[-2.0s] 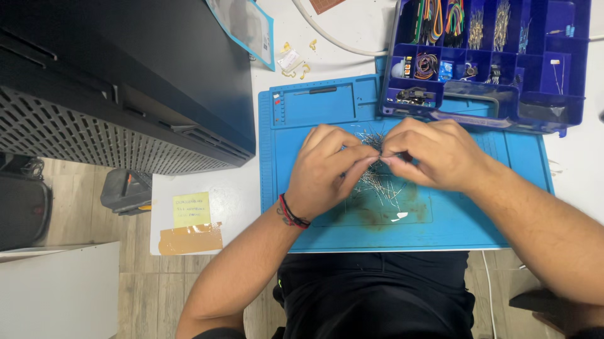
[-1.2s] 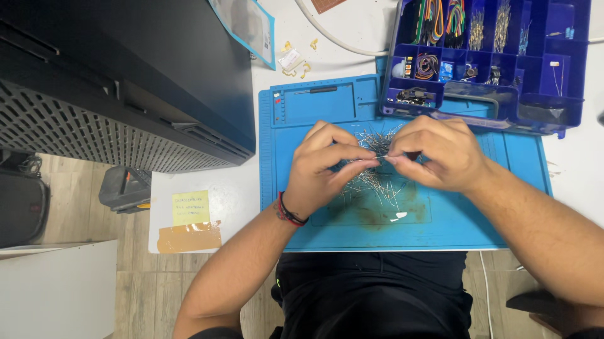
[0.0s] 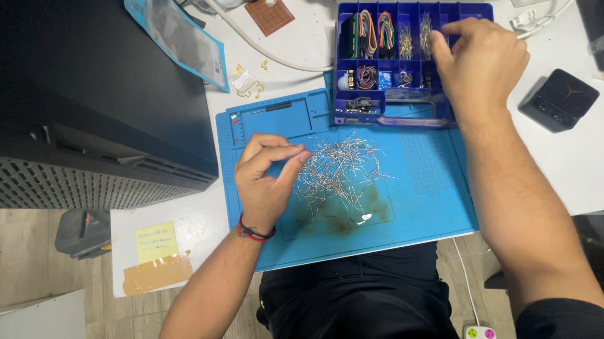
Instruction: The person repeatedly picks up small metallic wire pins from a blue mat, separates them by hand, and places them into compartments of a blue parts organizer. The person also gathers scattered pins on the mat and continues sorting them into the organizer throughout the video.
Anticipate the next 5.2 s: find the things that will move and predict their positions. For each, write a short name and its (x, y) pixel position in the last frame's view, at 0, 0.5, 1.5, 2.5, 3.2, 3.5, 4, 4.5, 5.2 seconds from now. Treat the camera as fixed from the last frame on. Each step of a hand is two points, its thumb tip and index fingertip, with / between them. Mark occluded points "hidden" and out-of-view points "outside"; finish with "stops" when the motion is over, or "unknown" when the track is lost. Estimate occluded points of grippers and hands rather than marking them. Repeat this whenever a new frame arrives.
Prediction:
left hand: (307, 152)/(302, 149) (306, 151)/(299, 148) (308, 155)/(312, 146) (303, 155)/(305, 154) (267, 155)/(283, 152) (296, 178)/(298, 172) (292, 168)/(298, 164) (321, 176)/(327, 156) (324, 172)/(331, 166)
right hand: (434, 34)/(444, 30) (438, 51)/outside (438, 46)/(422, 15) (330, 204)/(326, 151) (317, 198)/(310, 179) (332, 201)/(333, 199) (319, 202)/(322, 200) (331, 164)/(332, 159) (334, 163)/(333, 160)

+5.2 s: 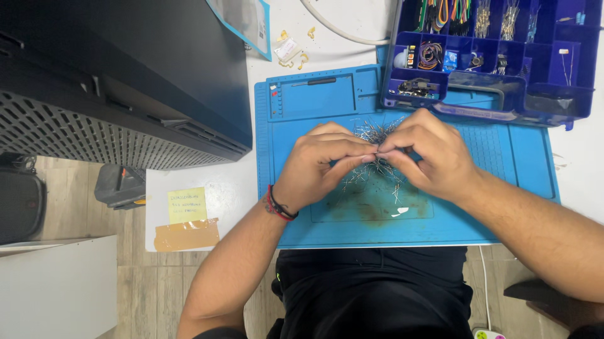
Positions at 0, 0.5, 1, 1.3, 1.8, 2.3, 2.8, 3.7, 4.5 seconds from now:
small blue resistor with wire leads: (377, 153) (381, 152) (401, 134) outside (551, 3) hidden hidden hidden hidden
left hand: (370, 158)/(380, 152) (373, 159)/(379, 154) (360, 139)/(364, 133) (338, 121)/(343, 118) (339, 120)/(344, 119) (348, 133)/(363, 122) (321, 136)/(350, 132) (337, 135)/(358, 142) (335, 139)/(357, 143)
right hand: (381, 149)/(381, 146) (390, 145)/(394, 147) (411, 126)/(417, 128) outside/(581, 22) (558, 11)/(566, 13) (531, 20)/(562, 12) (425, 150)/(430, 140) (422, 132)/(412, 137) (433, 131)/(434, 118)

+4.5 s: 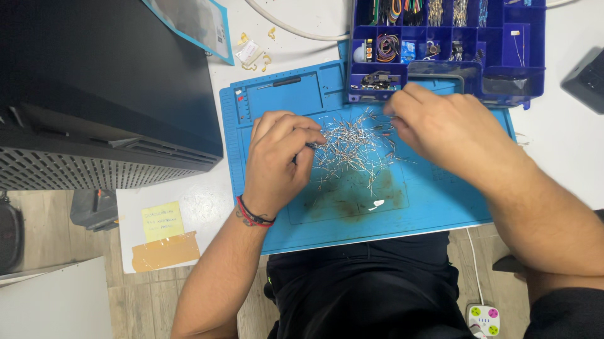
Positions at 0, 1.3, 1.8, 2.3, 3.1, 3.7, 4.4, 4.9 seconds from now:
thin metal wire pin: (388, 115) (398, 75) outside hidden hidden hidden hidden hidden
left hand: (299, 142)/(322, 143) (304, 139)/(327, 145) (302, 143)/(327, 134) (300, 142)/(325, 134) (300, 139)/(323, 138) (305, 144)/(328, 140) (345, 155)/(347, 149) (341, 153)/(342, 149)
right hand: (397, 123)/(397, 110) (416, 83)/(407, 85) outside unknown

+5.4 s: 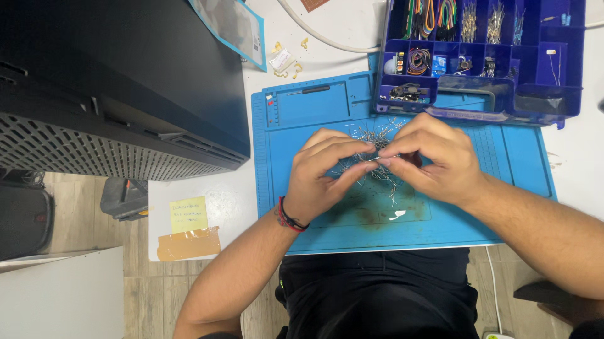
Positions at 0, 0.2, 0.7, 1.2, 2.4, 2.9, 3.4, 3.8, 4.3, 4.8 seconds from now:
small resistor with thin wire leads: (376, 158) (377, 158) (376, 159) (376, 152) (463, 63) hidden hidden hidden hidden hidden
left hand: (375, 163)/(375, 150) (376, 162)/(376, 156) (371, 158)/(375, 155) (366, 158)/(368, 154) (354, 142)/(350, 131) (342, 136)/(348, 134) (341, 136)/(347, 134) (342, 137)/(349, 134) (347, 221)/(349, 128) (340, 171)/(330, 115)
right hand: (381, 155)/(383, 156) (380, 155)/(383, 156) (376, 156)/(383, 158) (380, 152)/(384, 148) (473, 62)/(477, 74) (558, 21)/outside (522, 42)/outside (508, 37)/outside (460, 96)/(456, 59) (369, 185)/(370, 165)

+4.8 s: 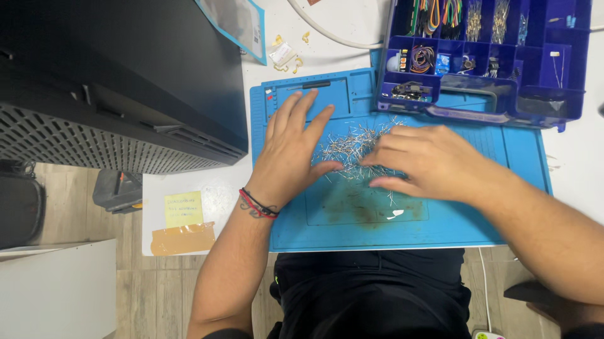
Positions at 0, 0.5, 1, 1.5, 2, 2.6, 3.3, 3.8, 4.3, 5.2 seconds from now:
small component with wire leads: hidden hidden hidden (352, 151) (361, 143) (367, 146) stops
left hand: (339, 170)/(331, 112) (320, 150)/(330, 136) (315, 152)/(332, 138) (340, 157)/(351, 132) (356, 147)/(359, 141) (363, 151)/(362, 144) (363, 153)/(369, 145) (360, 149)/(364, 139) (356, 144)/(359, 141) (361, 152)/(363, 145)
right hand: (368, 185)/(370, 164) (345, 170)/(352, 164) (341, 169)/(352, 170) (357, 154)/(360, 152) (368, 141)/(366, 139) (371, 143)/(371, 141) (373, 143)/(374, 141) (373, 139)/(374, 139) (368, 144)/(372, 141) (372, 142)/(373, 144)

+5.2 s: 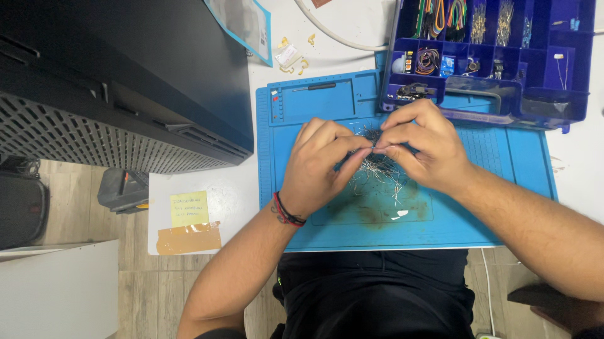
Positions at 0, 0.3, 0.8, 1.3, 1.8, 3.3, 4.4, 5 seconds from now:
small component with wire leads: (374, 148) (374, 148) (377, 145) (485, 46) hidden hidden hidden hidden
left hand: (367, 151)/(370, 144) (367, 150)/(369, 145) (367, 149)/(369, 146) (361, 140)/(358, 124) (354, 137)/(360, 129) (358, 178)/(346, 173) (349, 179)/(345, 179) (361, 161)/(360, 159)
right hand: (378, 142)/(379, 144) (380, 143)/(376, 143) (386, 139)/(383, 140) (497, 43)/(494, 47) (573, 11)/(573, 3) (448, 96)/(422, 91) (373, 167)/(384, 161) (371, 160)/(378, 155)

